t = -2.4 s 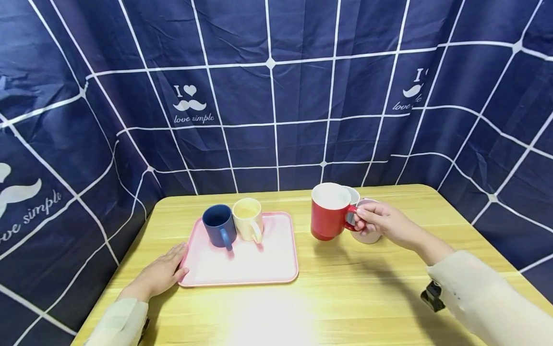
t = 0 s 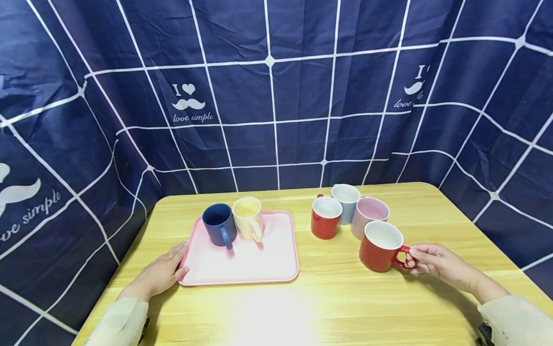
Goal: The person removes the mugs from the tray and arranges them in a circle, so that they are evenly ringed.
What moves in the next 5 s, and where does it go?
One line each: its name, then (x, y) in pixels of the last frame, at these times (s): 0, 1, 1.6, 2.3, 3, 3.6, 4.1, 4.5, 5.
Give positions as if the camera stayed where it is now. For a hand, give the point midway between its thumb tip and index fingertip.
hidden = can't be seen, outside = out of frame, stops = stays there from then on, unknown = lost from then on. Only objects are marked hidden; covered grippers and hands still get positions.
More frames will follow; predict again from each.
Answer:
right hand: (421, 259) (423, 242) (413, 198) (363, 164) (299, 184) (275, 214) (262, 231) stops

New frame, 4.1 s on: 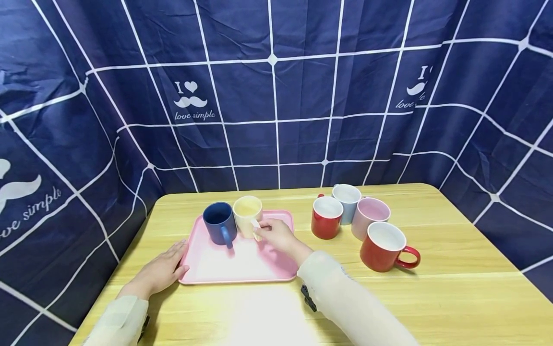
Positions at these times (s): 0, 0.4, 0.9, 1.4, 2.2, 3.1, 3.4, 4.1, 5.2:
pale yellow mug: (249, 217) (249, 217) (249, 217) (249, 216) (270, 199) (308, 223) (320, 233) (344, 250) (355, 256)
right hand: (262, 230) (261, 232) (261, 232) (264, 230) (286, 217) (328, 245) (344, 256) (373, 273) (385, 277)

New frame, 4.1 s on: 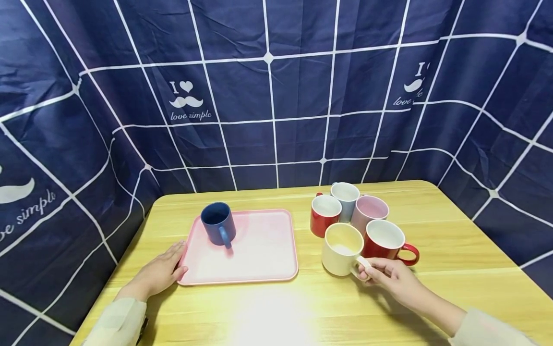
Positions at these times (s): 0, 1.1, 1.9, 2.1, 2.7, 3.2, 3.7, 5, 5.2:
pale yellow mug: (342, 249) (353, 255) stops
right hand: (372, 271) (384, 275) (385, 274) (387, 272) (405, 239) (389, 200) (359, 171) (270, 193) (261, 205)

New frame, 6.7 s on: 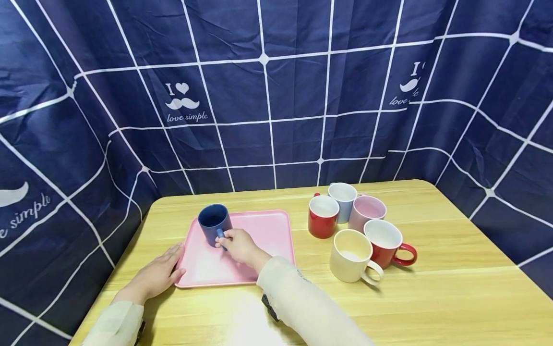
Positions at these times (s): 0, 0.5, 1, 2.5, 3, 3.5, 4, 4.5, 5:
dark blue mug: (215, 225) (218, 224) (237, 211) (300, 223) (309, 231) (312, 236) (316, 238) (318, 239) hidden
right hand: (224, 242) (226, 240) (242, 231) (306, 247) (314, 255) (317, 259) (322, 261) (326, 262) unknown

